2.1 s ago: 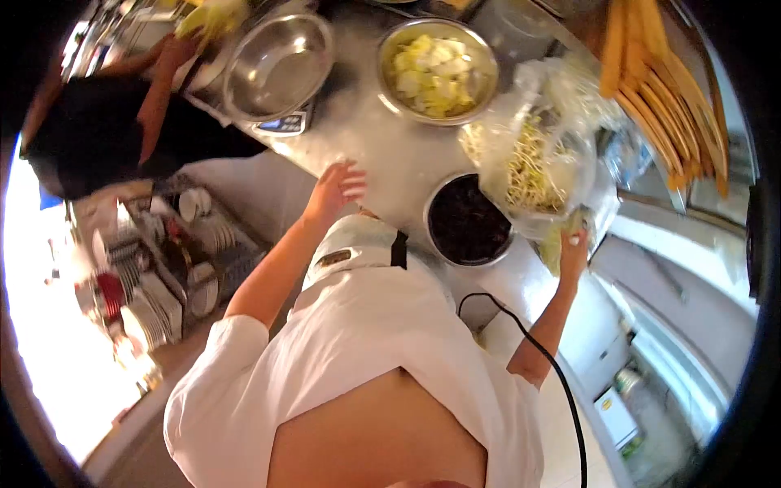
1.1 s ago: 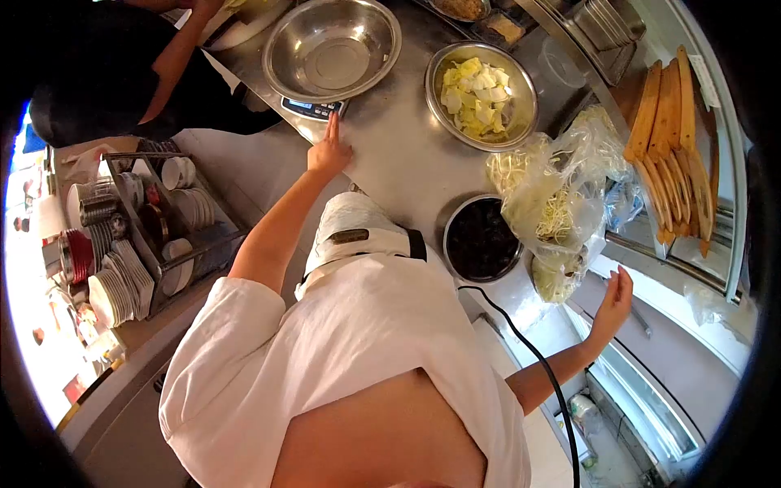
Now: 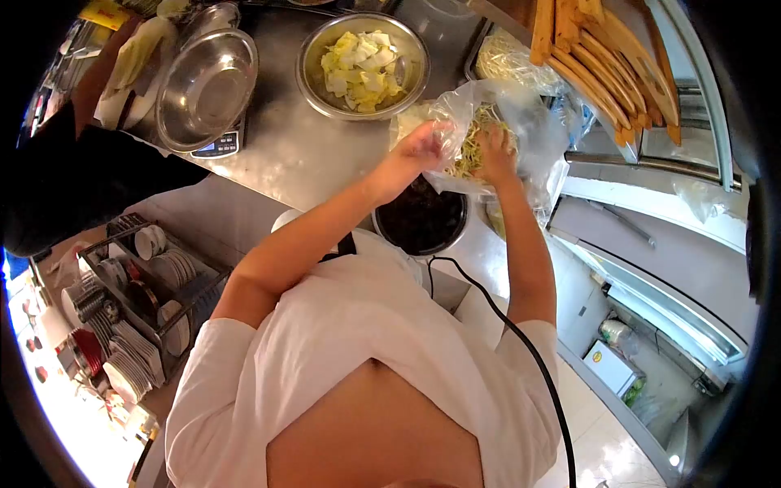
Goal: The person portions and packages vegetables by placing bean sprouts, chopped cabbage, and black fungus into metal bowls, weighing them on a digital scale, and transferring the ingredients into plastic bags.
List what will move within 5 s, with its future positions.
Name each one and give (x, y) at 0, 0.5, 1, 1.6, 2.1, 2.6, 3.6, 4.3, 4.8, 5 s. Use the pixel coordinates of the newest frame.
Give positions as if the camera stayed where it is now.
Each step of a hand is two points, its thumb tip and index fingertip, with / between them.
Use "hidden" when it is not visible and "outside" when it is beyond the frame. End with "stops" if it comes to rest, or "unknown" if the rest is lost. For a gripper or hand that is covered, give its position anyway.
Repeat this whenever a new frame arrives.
large handful of bean sprouts: hidden (476, 145) (496, 136) (548, 124) (614, 107) (224, 22) (218, 95) stops
small handful of bean sprouts: hidden hidden hidden hidden hidden hidden hidden hidden (521, 143) (495, 145)
left hand: (439, 162)/(451, 128) (429, 171)/(440, 135) (437, 164)/(435, 115) (421, 138)/(414, 91) (408, 142)/(388, 91) (314, 201)/(309, 161) (392, 219)/(380, 172) (401, 223)/(394, 182) (408, 225)/(406, 185) (403, 225)/(403, 187)
right hand: (473, 177)/(477, 131) (483, 162)/(482, 127) (503, 144)/(512, 118) (543, 136)/(550, 119) (614, 100)/(624, 87) (165, 50)/(175, 32) (488, 150)/(488, 147) (470, 131)/(476, 115) (531, 136)/(533, 127) (515, 143)/(515, 138)

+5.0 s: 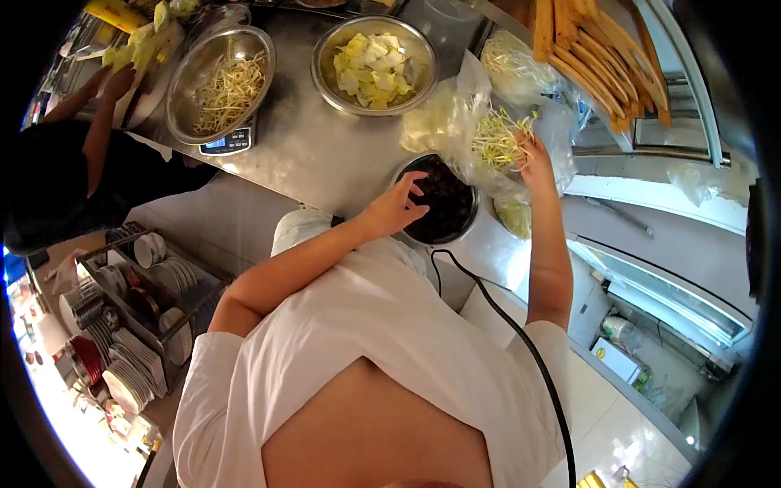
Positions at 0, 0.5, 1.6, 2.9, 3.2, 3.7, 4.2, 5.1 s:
small handful of bean sprouts: (504, 137) (530, 136) outside hidden hidden hidden hidden hidden
steel mixing bowl: (373, 66) (373, 66) (373, 66) (373, 66) (373, 66) (373, 66) (362, 68) (167, 28)
portion of chopped cabbage: (372, 70) (372, 70) (372, 70) (372, 56) (365, 61) (360, 80) (361, 93) (219, 93)
left hand: (424, 210)/(422, 175) (365, 188)/(363, 156) (233, 188)/(236, 174) (251, 282)/(250, 279) (249, 276)/(247, 273) (315, 120)/(317, 125) (316, 102)/(319, 99) (136, 93)/(116, 77)
right hand: (523, 133)/(522, 130) (549, 142)/(546, 139) outside (353, 91)/(357, 69) (351, 90)/(346, 77) (341, 73)/(344, 53) (329, 42)/(328, 23) (177, 83)/(171, 74)

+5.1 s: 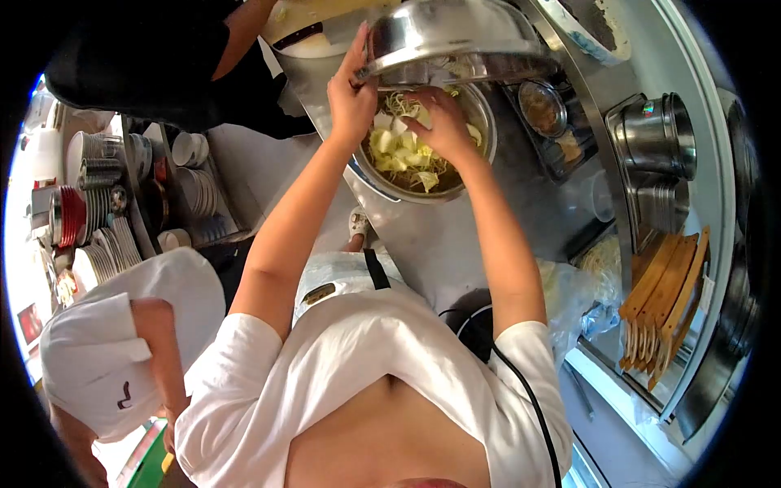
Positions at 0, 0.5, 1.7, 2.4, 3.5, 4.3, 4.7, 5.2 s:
steel mixing bowl: (454, 44) (466, 56) (531, 219) (517, 210) stops
left hand: (371, 80)/(365, 33) (367, 72)/(348, 20) (503, 234)/(502, 237) (459, 266)/(457, 265) (270, 193)/(273, 197) (279, 213)/(281, 213) (282, 217)/(283, 216) (290, 207)/(292, 203)
right hand: (410, 113)/(412, 95) (430, 105)/(427, 87) (477, 361)/(484, 356) (485, 345)/(492, 340) (339, 208)/(334, 197) (363, 224)/(359, 216) (384, 224)/(381, 216) (395, 224)/(394, 218)

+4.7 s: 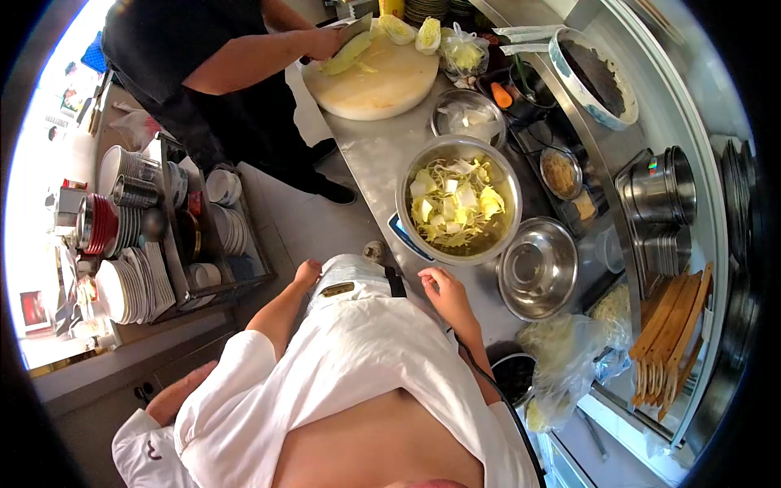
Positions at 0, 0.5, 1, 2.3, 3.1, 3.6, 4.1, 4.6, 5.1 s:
left hand: (320, 267)/(320, 266) (329, 259)/(331, 255) (330, 261)/(331, 258) (330, 266)/(332, 261) (328, 257)/(330, 251) (315, 264)/(315, 259) (311, 261)/(311, 256) (305, 251)/(305, 246) (329, 176)/(333, 158)
right hand: (427, 282)/(425, 275) (436, 282)/(435, 277) (435, 281)/(435, 276) (431, 288)/(431, 280) (416, 290)/(417, 285) (398, 281)/(399, 276) (387, 276)/(388, 271) (379, 270)/(378, 265) (407, 91)/(397, 101)

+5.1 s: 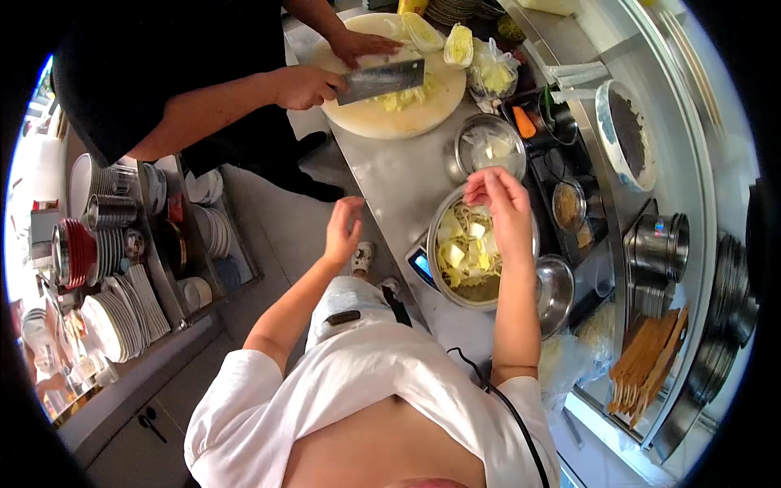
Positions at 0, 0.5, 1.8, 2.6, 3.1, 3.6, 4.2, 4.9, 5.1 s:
double handful of chopped cabbage: (405, 90) (405, 90) (441, 78) (485, 251) stops
few cabbage pieces: hidden hidden hidden hidden (517, 220) (532, 254) hidden hidden hidden
left hand: (354, 222)/(361, 203) (393, 116)/(369, 89) (455, 92)/(454, 67) (505, 235)/(511, 219) (525, 227)/(526, 212) (531, 274)/(535, 256) (411, 230)/(415, 212) (325, 289)/(326, 284) (336, 287)/(338, 283)
right hand: (487, 177)/(471, 183) (442, 78)/(445, 74) (461, 72)/(454, 61) (535, 250)/(526, 237) (552, 359)/(545, 349) (541, 409)/(540, 403) (494, 389)/(514, 386) (503, 389)/(509, 388) (515, 397)/(517, 395)

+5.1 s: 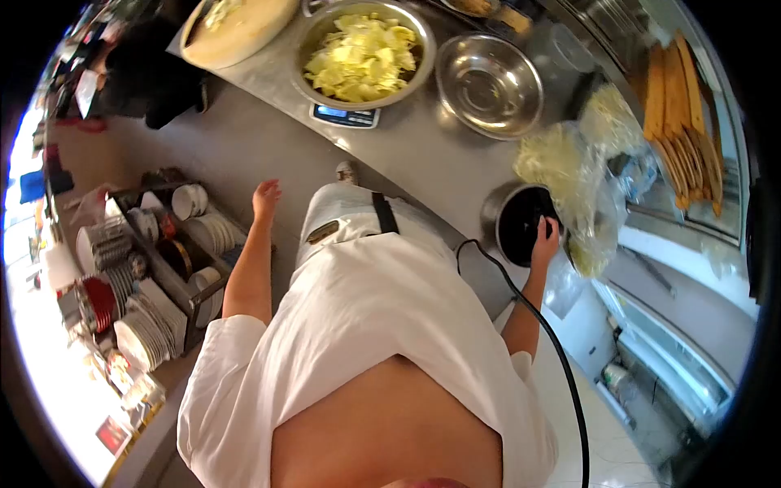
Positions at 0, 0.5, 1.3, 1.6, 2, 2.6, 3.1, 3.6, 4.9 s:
handful of black fungus: (548, 227) (496, 117) (363, 74) stops
small handful of black fungus: hidden hidden hidden hidden (532, 231) (469, 66) (435, 40) (400, 45) (397, 42)
left hand: (275, 183)/(278, 180) (280, 204)/(283, 202) (273, 228)/(276, 227) (279, 199)/(282, 197) (288, 211)/(290, 210) (281, 215)/(285, 215) (281, 258)/(284, 257) (282, 224)/(285, 222) (279, 172)/(282, 168)
right hand: (542, 219)/(545, 218) (506, 98)/(495, 95) (525, 183)/(528, 181) (504, 229)/(523, 213) (524, 235)/(530, 231) (453, 73)/(459, 60) (420, 45)/(429, 39) (397, 65)/(399, 50) (511, 192)/(512, 179)

